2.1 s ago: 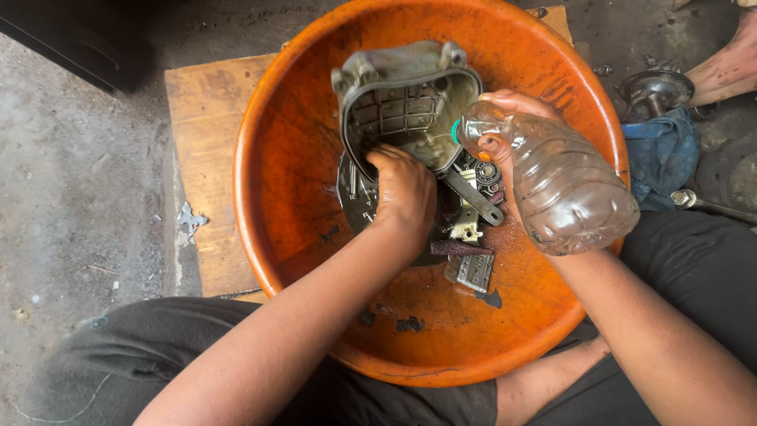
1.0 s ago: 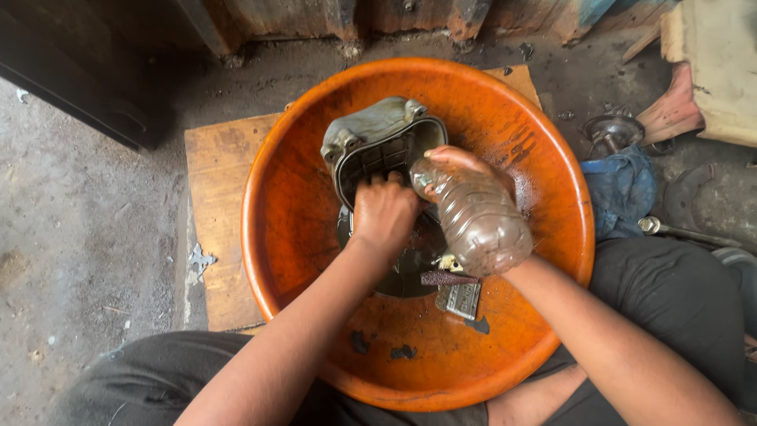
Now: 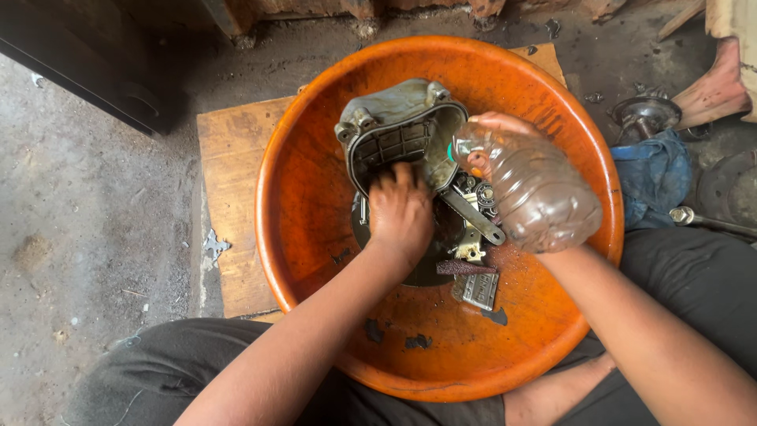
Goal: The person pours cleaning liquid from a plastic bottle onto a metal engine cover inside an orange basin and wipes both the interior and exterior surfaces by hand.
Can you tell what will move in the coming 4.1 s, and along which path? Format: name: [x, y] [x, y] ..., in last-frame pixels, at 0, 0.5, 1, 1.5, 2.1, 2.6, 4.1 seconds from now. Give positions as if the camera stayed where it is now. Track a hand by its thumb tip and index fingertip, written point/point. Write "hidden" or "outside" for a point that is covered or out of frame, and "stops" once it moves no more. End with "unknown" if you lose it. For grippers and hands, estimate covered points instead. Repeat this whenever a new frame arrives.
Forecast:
clear plastic bottle with green cap: [529, 186] [526, 189] [521, 183] [549, 172] [551, 174] [528, 178] [522, 195]
left hand: [417, 205]/[415, 183] [430, 213]/[429, 210] [423, 203]/[422, 171] [419, 209]/[411, 162] [427, 209]/[415, 169] [372, 173]/[334, 182] [351, 150]/[352, 151]
right hand: [476, 153]/[483, 121] [461, 162]/[476, 125] [457, 159]/[473, 120] [471, 149]/[486, 115] [468, 151]/[487, 116] [464, 161]/[473, 128] [454, 175]/[465, 136]

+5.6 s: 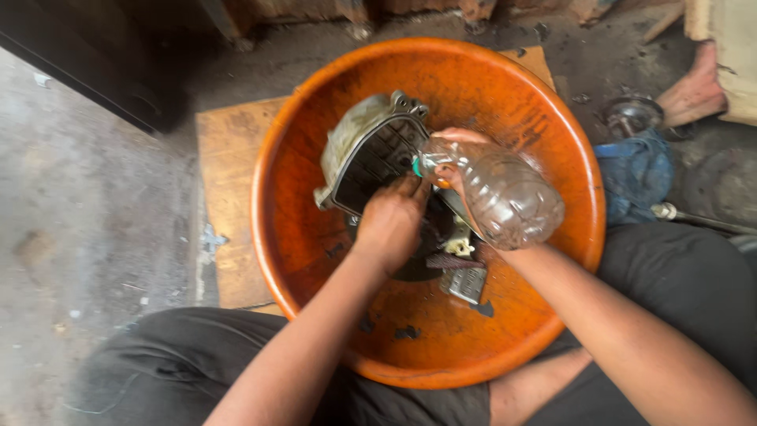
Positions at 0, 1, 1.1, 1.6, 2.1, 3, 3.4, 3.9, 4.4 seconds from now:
gray metal engine cover: [376, 151] [407, 137] [402, 136] [403, 141] [399, 139] [395, 148] [392, 149] [398, 150] [395, 187]
clear plastic bottle with green cap: [494, 192] [504, 199] [489, 207] [531, 207] [527, 208] [505, 224] [522, 213] [523, 211] [511, 221]
left hand: [408, 217]/[427, 175] [405, 204]/[402, 204] [410, 200]/[407, 198] [402, 207]/[401, 206] [400, 207]/[397, 201] [405, 197]/[428, 172] [407, 217]/[407, 222] [350, 183]/[335, 155] [365, 158]/[379, 101]
right hand: [436, 173]/[447, 138] [447, 169]/[455, 131] [445, 186]/[452, 141] [487, 170]/[491, 137] [481, 172]/[489, 142] [456, 192]/[460, 157] [460, 183]/[472, 149] [460, 185]/[474, 148] [450, 193]/[452, 159]

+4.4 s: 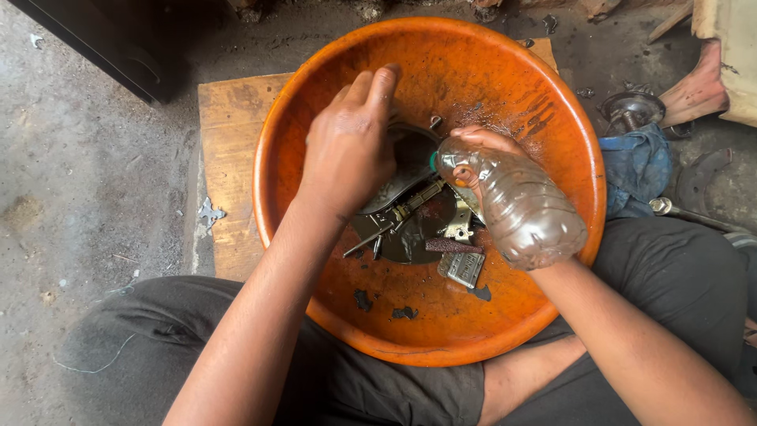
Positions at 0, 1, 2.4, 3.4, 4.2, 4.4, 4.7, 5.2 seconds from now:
gray metal engine cover: [402, 163] [393, 120] [411, 124] [414, 124] [415, 122] [406, 119] [411, 124] [415, 123]
clear plastic bottle with green cap: [516, 201] [512, 177] [565, 152] [587, 146] [584, 146] [546, 158] [566, 156] [553, 158]
left hand: [373, 134]/[392, 74] [420, 193]/[413, 182] [418, 170]/[420, 164] [422, 189]/[447, 167] [414, 193]/[400, 182] [429, 192]/[438, 139] [437, 206]/[397, 165] [421, 234]/[408, 194]
right hand: [457, 172]/[460, 138] [454, 149]/[469, 113] [514, 131]/[536, 110] [515, 124]/[541, 98] [504, 123]/[518, 95] [471, 137]/[484, 102] [488, 129]/[501, 94] [482, 129]/[493, 95]

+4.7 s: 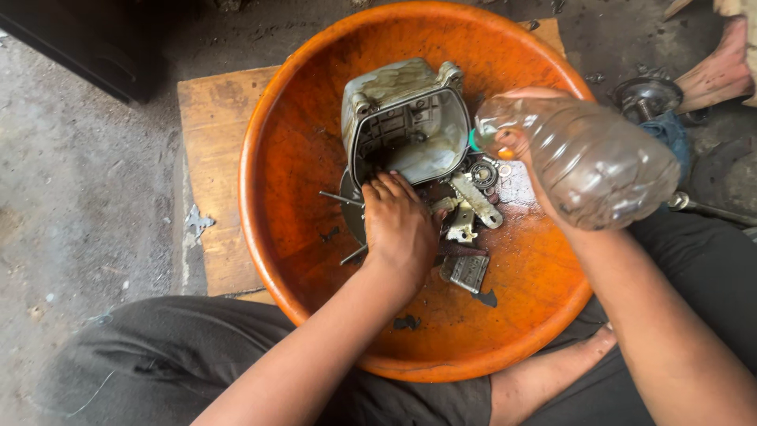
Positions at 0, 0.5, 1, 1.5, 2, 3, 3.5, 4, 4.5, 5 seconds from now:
clear plastic bottle with green cap: [580, 157] [565, 160] [534, 158] [624, 149] [621, 156] [554, 141] [561, 122] [565, 114] [584, 105] [586, 111]
left hand: [438, 209]/[393, 167] [422, 241]/[407, 198] [456, 194]/[428, 164] [383, 151]/[340, 157] [354, 157]/[332, 81] [376, 115]/[378, 110] stops
right hand: [491, 129]/[505, 89] [485, 130]/[496, 91] [457, 136]/[459, 115] [531, 97]/[563, 66] [532, 109]/[552, 72] [475, 124]/[489, 94] [482, 123]/[512, 87] [483, 114]/[516, 87] [505, 90]/[538, 68] [512, 92]/[527, 73]

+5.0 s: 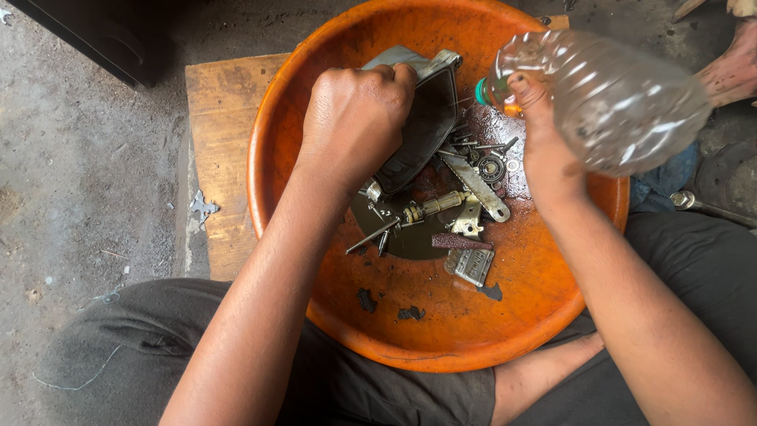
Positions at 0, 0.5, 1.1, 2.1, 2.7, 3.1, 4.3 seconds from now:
gray metal engine cover: [416, 118] [404, 97] [388, 72] [498, 93] [463, 130] [483, 165] [447, 116]
clear plastic bottle with green cap: [601, 99] [487, 187] [506, 190] [487, 206] [487, 206] hidden [481, 200]
left hand: [385, 103]/[389, 93] [346, 110]/[334, 108] [316, 92]/[311, 90] [334, 50]/[344, 67] [413, 169]/[409, 153] [459, 227]/[416, 194] [440, 170]/[422, 12]
right hand: [526, 80]/[541, 62] [515, 188]/[512, 171] [504, 206]/[548, 236] [564, 129]/[542, 116] [532, 104]/[512, 92] [537, 136]/[502, 106] [429, 185]/[423, 152]

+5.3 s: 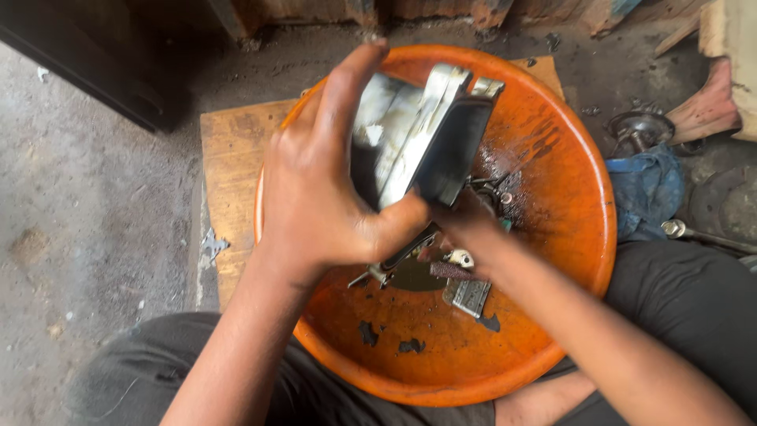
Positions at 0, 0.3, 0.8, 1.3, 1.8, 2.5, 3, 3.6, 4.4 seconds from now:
gray metal engine cover: [420, 154] [428, 169] [443, 131] [469, 160] [311, 90] [352, 126] [420, 185] [411, 186] [409, 178]
clear plastic bottle with green cap: [473, 207] [473, 207] [473, 207] [473, 207] [421, 206] [565, 123] [579, 161] [601, 171] [580, 173]
left hand: [406, 196]/[370, 55] [404, 198]/[374, 67] [376, 182]/[374, 46] [412, 183]/[367, 76] [254, 126]/[246, 117] [305, 144]/[306, 153] [374, 180]/[342, 155] [377, 188]/[345, 155] [385, 180]/[354, 151]
right hand: [420, 199]/[424, 174] [452, 169]/[443, 153] [470, 168]/[464, 143] [531, 111]/[519, 86] [436, 228]/[447, 180] [520, 131]/[517, 121] [517, 141]/[533, 114] [557, 121]/[564, 99] [539, 106]/[545, 87]

